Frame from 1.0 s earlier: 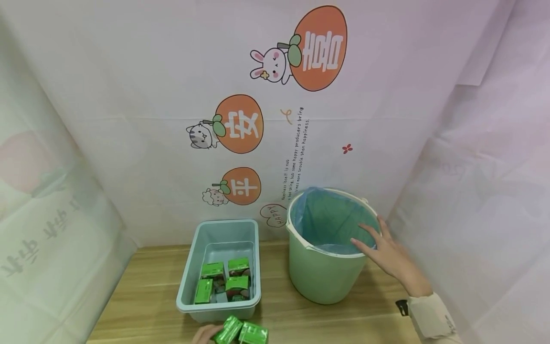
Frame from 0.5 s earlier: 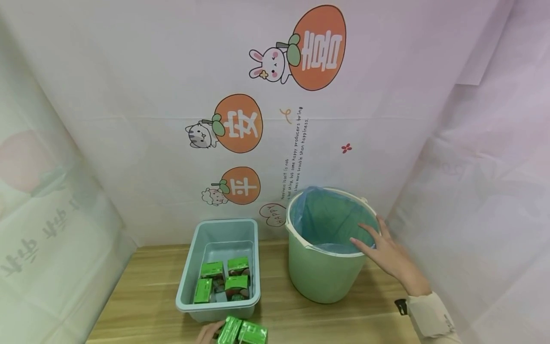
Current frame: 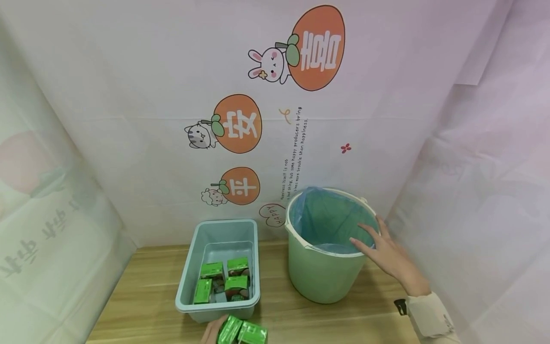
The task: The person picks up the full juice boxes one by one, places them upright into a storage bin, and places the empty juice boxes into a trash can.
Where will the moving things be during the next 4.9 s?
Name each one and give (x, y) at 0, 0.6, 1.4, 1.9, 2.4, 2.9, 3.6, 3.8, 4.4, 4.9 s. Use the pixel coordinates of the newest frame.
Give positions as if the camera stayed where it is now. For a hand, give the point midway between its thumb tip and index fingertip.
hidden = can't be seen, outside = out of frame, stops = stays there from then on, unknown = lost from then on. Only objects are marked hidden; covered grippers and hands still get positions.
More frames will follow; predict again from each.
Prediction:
green juice box: hidden (223, 328) (221, 328) (218, 321) (220, 291) (258, 239) (318, 209) (327, 239) hidden hidden

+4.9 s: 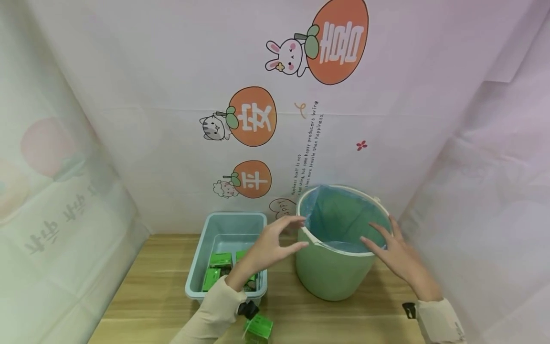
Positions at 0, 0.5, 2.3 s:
left hand: (312, 233) (295, 303) unknown

